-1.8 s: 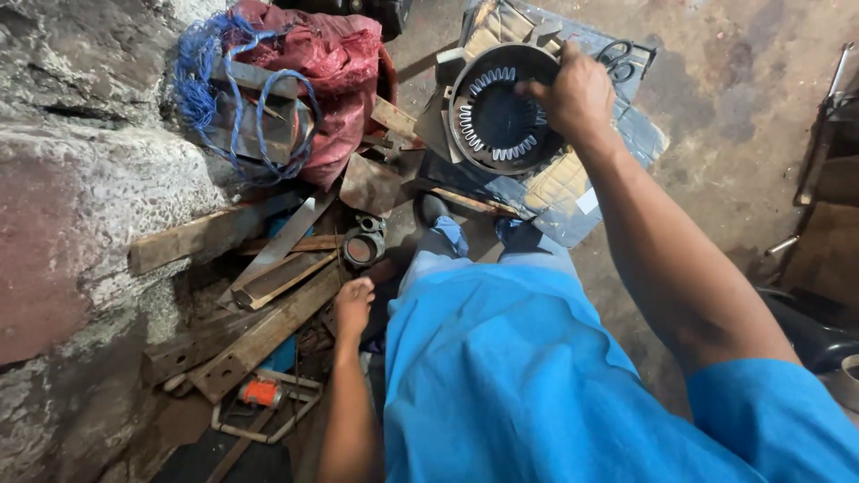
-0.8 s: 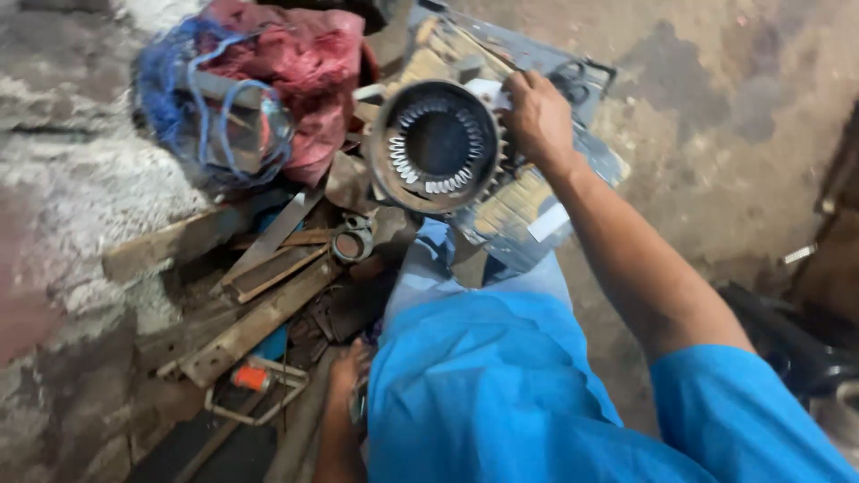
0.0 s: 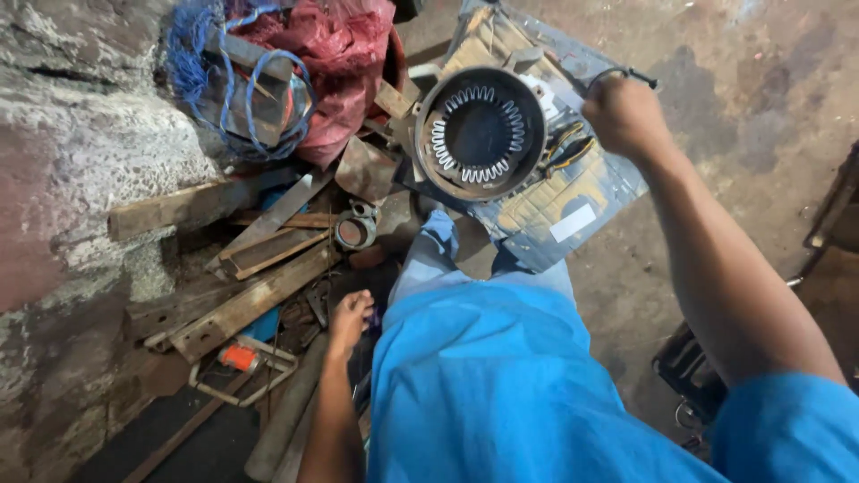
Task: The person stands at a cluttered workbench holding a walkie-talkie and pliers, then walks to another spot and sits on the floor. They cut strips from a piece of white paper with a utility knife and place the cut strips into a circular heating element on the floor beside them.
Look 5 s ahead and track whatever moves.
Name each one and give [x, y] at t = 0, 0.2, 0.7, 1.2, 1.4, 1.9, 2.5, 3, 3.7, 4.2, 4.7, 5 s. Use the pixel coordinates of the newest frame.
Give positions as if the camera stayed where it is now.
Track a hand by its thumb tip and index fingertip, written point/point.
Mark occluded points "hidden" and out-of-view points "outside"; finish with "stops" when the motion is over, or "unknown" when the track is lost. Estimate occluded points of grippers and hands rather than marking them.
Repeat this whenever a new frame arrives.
white paper strip: hidden [588, 130] [527, 247] [487, 237] [489, 238] [535, 253] [555, 265] [555, 270] [564, 274] [584, 245] [579, 248] [537, 228]
left hand: [369, 295]/[371, 296] [407, 292]/[400, 289] [519, 231]/[517, 206] [494, 225]/[497, 216] [493, 227]/[494, 217] [533, 237]/[530, 218] [555, 254]/[559, 223] [559, 255]/[562, 231] [566, 258]/[568, 241] [571, 256]/[573, 227] [570, 251]/[573, 237] [538, 227]/[528, 220]
right hand: [587, 107]/[594, 109] [614, 159]/[607, 162] [527, 274]/[528, 274] [559, 191]/[564, 161] [560, 183]/[545, 149] [552, 244]/[557, 221] [573, 254]/[578, 230] [575, 258]/[580, 238] [594, 266]/[591, 247] [593, 259]/[608, 242] [588, 258]/[593, 245] [575, 191]/[574, 164]

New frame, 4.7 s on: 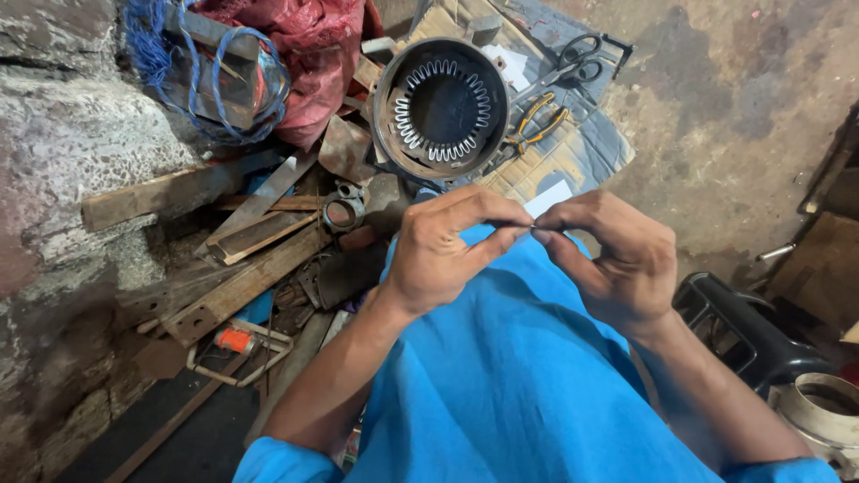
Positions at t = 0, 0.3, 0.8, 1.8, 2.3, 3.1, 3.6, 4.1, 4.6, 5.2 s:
white paper strip: [532, 227] [495, 206] [488, 227] [507, 231] [511, 234] [529, 218] [545, 200] [516, 196] [500, 207] [484, 215]
needle-nose pliers with orange and black handles: [533, 126] [533, 126] [515, 159] [566, 242] [569, 246] [572, 246] [577, 232] [585, 238] [587, 247] [565, 245]
left hand: [521, 230]/[523, 215] [496, 205]/[487, 199] [493, 206]/[492, 203] [525, 207]/[521, 196] [520, 214]/[522, 202] [529, 220]/[528, 203] [528, 220]/[526, 219] [514, 211]/[500, 208] [504, 205]/[505, 201] [508, 208]/[506, 200]
right hand: [543, 236]/[547, 223] [543, 165]/[540, 136] [534, 176]/[535, 146] [548, 269]/[575, 254] [547, 270]/[569, 255] [549, 264]/[574, 264] [557, 251]/[559, 253] [560, 253]/[567, 237] [568, 265]/[583, 246] [543, 270]/[561, 238]

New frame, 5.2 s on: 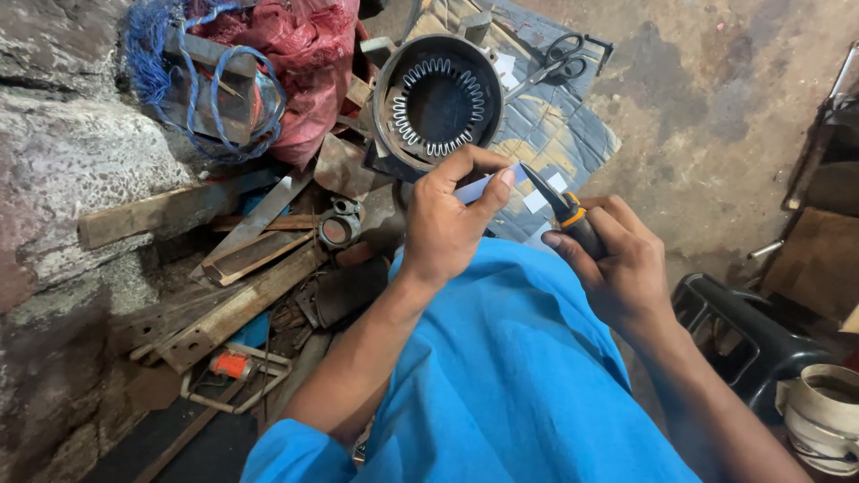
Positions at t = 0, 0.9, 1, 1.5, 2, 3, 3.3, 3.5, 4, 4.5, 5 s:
white paper strip: [489, 185] [484, 181] [485, 180] [484, 213] [489, 195] [519, 225] [520, 228] [518, 226] [512, 225] [503, 206] [488, 198]
needle-nose pliers with orange and black handles: [568, 212] [561, 215] [559, 222] [562, 231] [547, 209] [512, 158] [512, 158] [512, 158] [512, 158] [514, 150] [585, 189]
left hand: [511, 176]/[508, 170] [514, 170]/[510, 165] [510, 170]/[513, 167] [477, 201]/[484, 184] [490, 189]/[486, 174] [517, 203]/[516, 183] [516, 204]/[514, 188] [516, 204]/[513, 185] [513, 197]/[510, 181] [496, 184]/[492, 166] [486, 164]/[483, 161]
right hand: [548, 241]/[563, 210] [541, 245]/[556, 233] [542, 258]/[549, 252] [549, 257]/[567, 247] [524, 167]/[543, 155] [540, 206]/[540, 189] [536, 210]/[537, 196] [536, 205]/[539, 189] [532, 199]/[530, 189] [520, 165]/[535, 144] [592, 210]/[597, 177]

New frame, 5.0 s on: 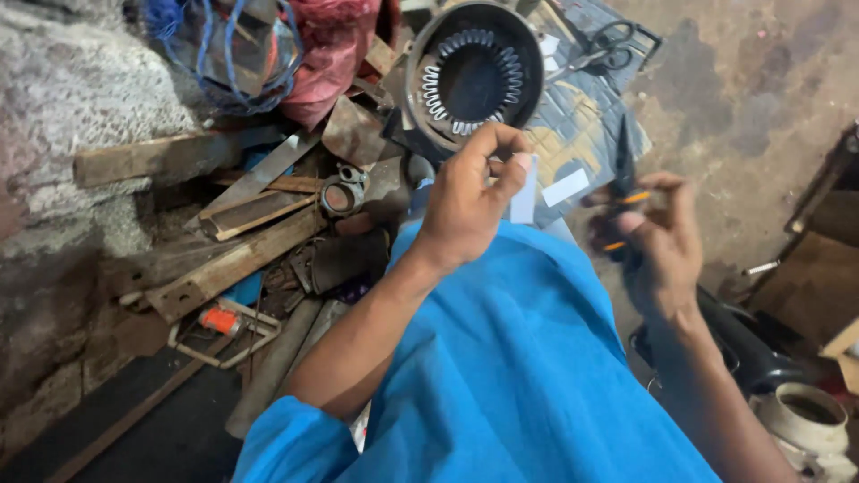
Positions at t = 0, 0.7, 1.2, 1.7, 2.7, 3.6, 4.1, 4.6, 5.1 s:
white paper strip: [523, 192] [533, 199] [547, 182] [535, 179] [522, 175] [489, 184] [517, 187] [528, 193] [527, 194]
needle-nose pliers with orange and black handles: [625, 195] [604, 193] [604, 199] [597, 195] [577, 197] [556, 133] stops
left hand: [529, 156]/[523, 151] [549, 162]/[541, 155] [546, 158]/[555, 150] [542, 158]/[547, 139] [526, 153]/[529, 147] [473, 167]/[473, 167] [506, 181]/[504, 172] stops
right hand: [626, 217]/[635, 182] [584, 227]/[604, 203] [576, 225]/[606, 214] [569, 225]/[601, 215] [551, 220]/[576, 211] [543, 159]/[546, 149] [528, 187]/[528, 172] [518, 204]/[522, 175] [512, 200]/[513, 178]

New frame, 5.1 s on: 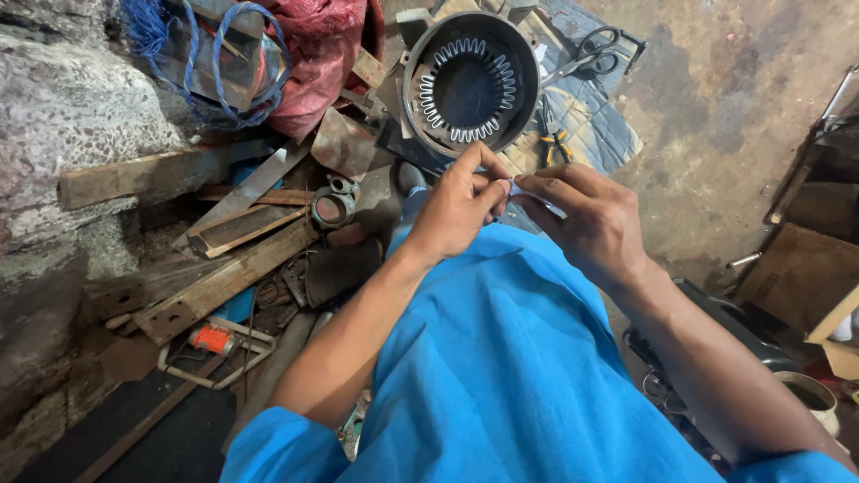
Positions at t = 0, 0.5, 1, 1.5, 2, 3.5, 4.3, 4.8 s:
round metal motor stator housing: [470, 85] [470, 85] [483, 90] [552, 109] [600, 108] stops
white paper strip: [534, 197] [536, 178] [600, 196] [600, 143] hidden hidden [618, 142] [617, 141]
left hand: [511, 183]/[504, 179] [429, 54]/[393, 23] [440, 74]/[425, 20] [506, 96]/[483, 35] [597, 83]/[602, 6] [623, 83]/[619, 12] [623, 84]/[614, 16] [613, 79]/[608, 10]
right hand: [521, 204]/[522, 182] [544, 188]/[549, 176] [606, 209]/[613, 198] [602, 153]/[612, 141] [598, 147]/[608, 139] [606, 143]/[607, 135] [610, 148]/[609, 132] [600, 139]/[604, 137]

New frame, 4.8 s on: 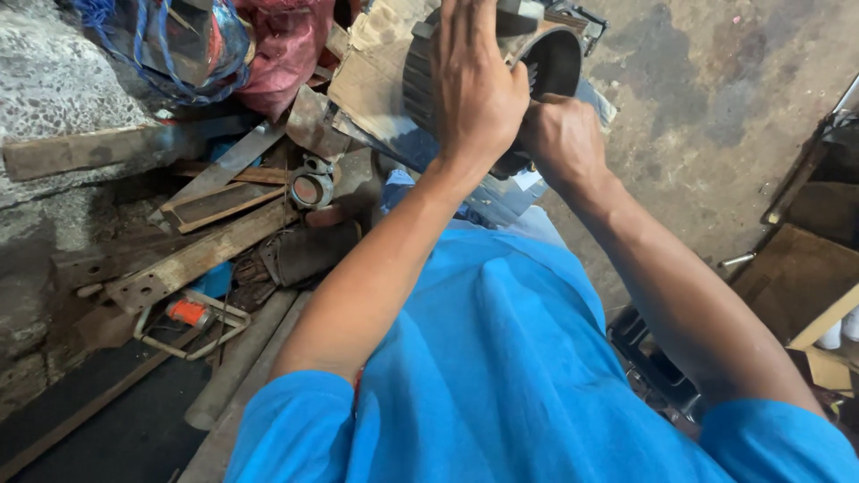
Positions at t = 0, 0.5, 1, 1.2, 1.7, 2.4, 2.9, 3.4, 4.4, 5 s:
left hand: [515, 57]/outside [519, 58]/outside [523, 60]/outside [518, 57]/outside [505, 52]/outside [503, 46]/outside [511, 47]/outside [500, 45]/outside [534, 46]/outside [537, 71]/outside
right hand: [522, 124]/[528, 122] [525, 129]/[530, 117] [525, 132]/[529, 115] [532, 135]/[539, 123] [523, 136]/[533, 132] [522, 121]/[532, 114] [513, 116]/[522, 113] [541, 113]/[548, 107] [550, 102]/[548, 122] [552, 111]/[557, 118]

